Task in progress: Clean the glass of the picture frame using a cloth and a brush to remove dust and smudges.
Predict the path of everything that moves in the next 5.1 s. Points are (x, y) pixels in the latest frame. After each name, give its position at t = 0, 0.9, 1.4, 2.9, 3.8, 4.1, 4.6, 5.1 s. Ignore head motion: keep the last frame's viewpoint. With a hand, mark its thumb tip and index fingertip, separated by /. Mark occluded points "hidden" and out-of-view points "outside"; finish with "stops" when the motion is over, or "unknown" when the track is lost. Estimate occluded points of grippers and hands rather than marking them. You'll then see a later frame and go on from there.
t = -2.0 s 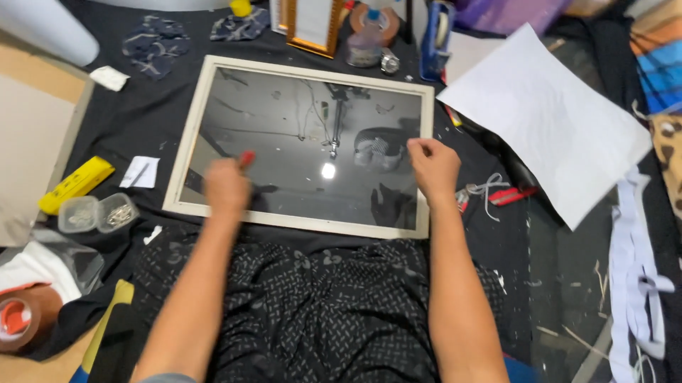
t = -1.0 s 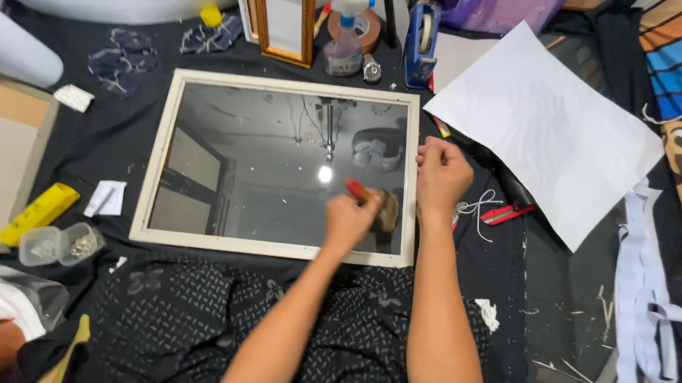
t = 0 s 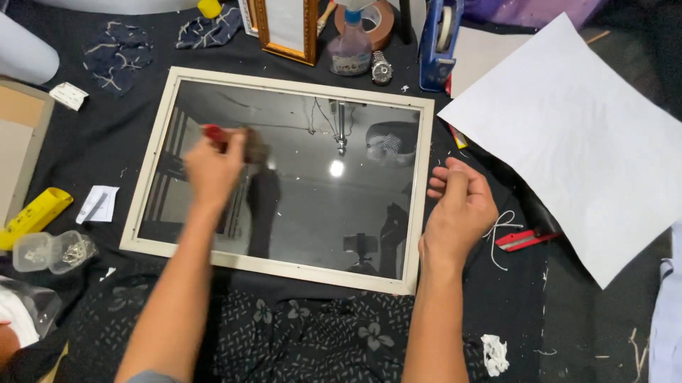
red-handled paintbrush: (234, 140) (171, 102) (405, 132) (357, 105) (374, 247) (357, 247) (185, 210) (309, 245)
left hand: (238, 137)/(230, 142) (177, 100)/(169, 107) (414, 131)/(409, 128) (356, 111)/(361, 103) (375, 248)/(375, 247) (362, 254)/(365, 245) (195, 226)/(184, 218) (285, 258)/(279, 217)
right hand: (454, 171)/(450, 162) (429, 165)/(426, 157) (424, 170)/(446, 166) (414, 170)/(409, 164) (500, 189)/(498, 177) (484, 186)/(481, 175) (383, 174)/(383, 160) (295, 262)/(311, 267)

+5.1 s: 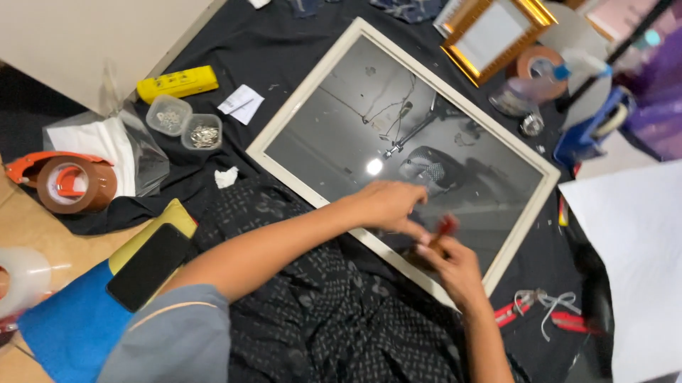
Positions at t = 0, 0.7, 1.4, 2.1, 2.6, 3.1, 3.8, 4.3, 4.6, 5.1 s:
red-handled paintbrush: (435, 242) (307, 141) (325, 88) (381, 22) (442, 104) (569, 169) (505, 269) (444, 257) (363, 165) (304, 153)
left hand: (425, 244)/(420, 205) (215, 17)/(224, 30) (220, 20)/(227, 23) (272, 25)/(274, 30) (327, 75)/(314, 72) (334, 90)/(321, 81) (332, 84)/(318, 72) (276, 28)/(257, 45) (236, 26)/(242, 28) (216, 25)/(229, 26)
right hand: (415, 249)/(426, 260) (291, 150)/(296, 144) (324, 84)/(319, 85) (373, 17)/(379, 12) (436, 109)/(433, 95) (564, 164)/(567, 160) (507, 263)/(507, 271) (440, 249)/(442, 257) (365, 160)/(365, 157) (307, 147)/(301, 148)

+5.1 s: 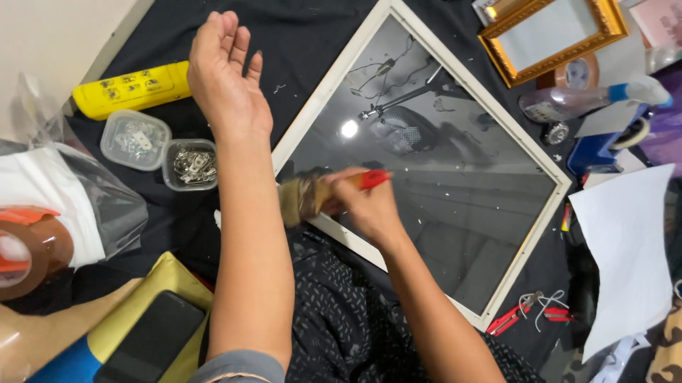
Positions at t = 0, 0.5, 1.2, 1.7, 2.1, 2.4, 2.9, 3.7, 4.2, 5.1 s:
red-handled paintbrush: (330, 191) (320, 184) (435, 27) (441, 51) (575, 210) (408, 228) (515, 306) (509, 240) (376, 182) (441, 187)
left hand: (213, 23)/(227, 15) (222, 21)/(231, 18) (248, 14)/(259, 46) (268, 29)/(272, 47) (288, 30)/(293, 49) (331, 41)/(331, 56) (296, 30)/(300, 45) (300, 34)/(308, 53) (310, 38)/(315, 55) (312, 37)/(317, 57)
right hand: (335, 185)/(325, 182) (324, 183)/(310, 189) (445, 14)/(442, 18) (443, 44)/(441, 40) (576, 205)/(571, 213) (394, 233)/(393, 235) (518, 306)/(518, 301) (515, 238)/(516, 237) (385, 175)/(378, 175) (451, 186)/(447, 180)

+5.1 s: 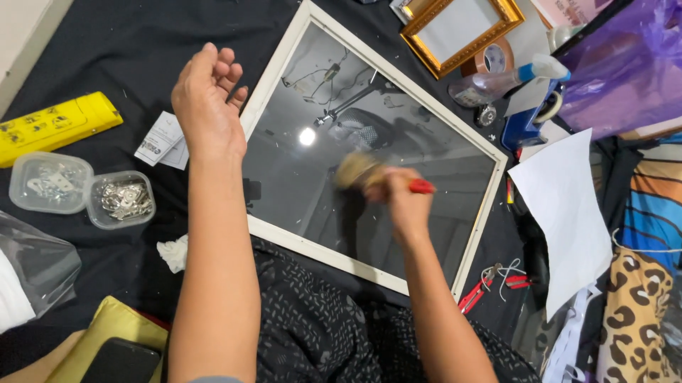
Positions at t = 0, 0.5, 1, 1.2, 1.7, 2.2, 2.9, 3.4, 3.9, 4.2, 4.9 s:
red-handled paintbrush: (382, 179) (339, 84) (330, 88) (302, 142) (337, 32) (521, 177) (466, 276) (373, 216) (315, 184) (279, 190) (300, 133)
left hand: (210, 51)/(221, 70) (200, 49)/(211, 73) (183, 48)/(196, 70) (195, 51)/(207, 74) (259, 52)/(264, 55) (309, 82)/(303, 85) (299, 79)/(288, 80) (168, 47)/(177, 47) (106, 55)/(121, 57) (106, 52)/(121, 54) (135, 50)/(144, 44)
right hand: (389, 176)/(386, 171) (339, 77)/(335, 79) (332, 75)/(321, 89) (293, 130)/(295, 133) (334, 39)/(327, 28) (523, 182)/(527, 189) (471, 270)/(472, 277) (373, 213)/(371, 211) (316, 178)/(313, 175) (281, 183)/(277, 176) (294, 122)/(302, 130)

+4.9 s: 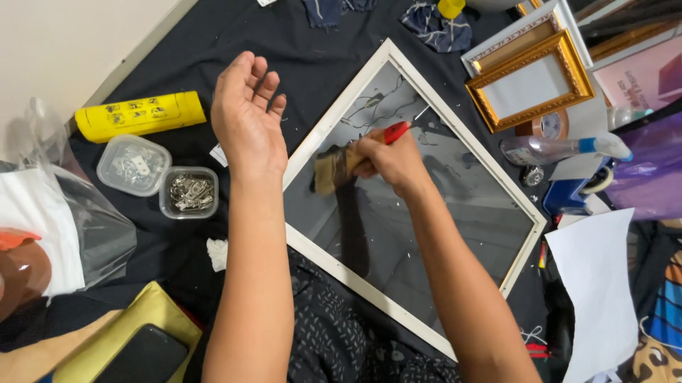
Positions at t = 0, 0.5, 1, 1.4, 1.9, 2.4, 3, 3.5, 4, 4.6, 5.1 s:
red-handled paintbrush: (357, 156) (413, 78) (524, 278) (371, 253) (404, 275) (555, 309) (529, 304) (516, 317) (504, 329) stops
crumpled white tissue: (217, 253) (217, 253) (217, 253) (217, 253) (217, 253) (217, 253) (217, 253) (217, 253) (186, 238) (426, 337) (424, 340)
left hand: (244, 62)/(250, 57) (262, 58)/(266, 58) (281, 64)/(285, 65) (286, 70)/(289, 69) (308, 69)/(309, 69) (418, 202)/(420, 171) (376, 166)/(373, 150) (208, 223)/(205, 208) (188, 242)/(177, 234) (432, 343)/(420, 332) (424, 331)/(414, 312)
right hand: (353, 146)/(359, 154) (417, 71)/(411, 72) (531, 273)/(530, 279) (363, 253)/(363, 245) (406, 272)/(398, 263) (558, 282)/(548, 296) (514, 314)/(537, 315) (505, 294)/(523, 278) (480, 332)/(488, 317) (437, 353)/(433, 342) (439, 344)/(431, 345)

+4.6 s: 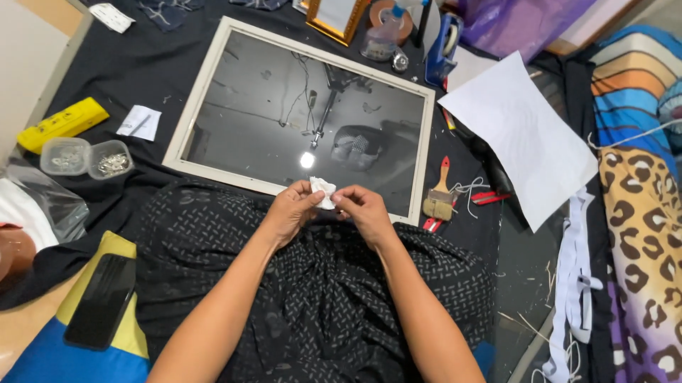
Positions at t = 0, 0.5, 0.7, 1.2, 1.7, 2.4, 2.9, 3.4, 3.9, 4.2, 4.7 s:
crumpled white tissue: (323, 191) (324, 195) (324, 192) (328, 192) (343, 197) (335, 198) (339, 196) (361, 189) (359, 158) (318, 156) (307, 108)
left hand: (327, 192)/(320, 192) (317, 186)/(310, 180) (316, 183)/(309, 177) (320, 189)/(315, 176) (331, 204)/(332, 196) (326, 198)/(330, 206) (305, 194)/(300, 186) (191, 160)/(169, 143) (209, 173)/(162, 134) (209, 169)/(166, 127) (209, 167)/(169, 130)
right hand: (334, 198)/(335, 196) (334, 192)/(334, 198) (332, 195)/(332, 198) (331, 190)/(329, 192) (343, 187)/(350, 195) (333, 193)/(340, 190) (338, 201)/(337, 196) (358, 191)/(364, 191) (357, 161)/(363, 164) (326, 164)/(325, 160) (313, 112)/(312, 112)

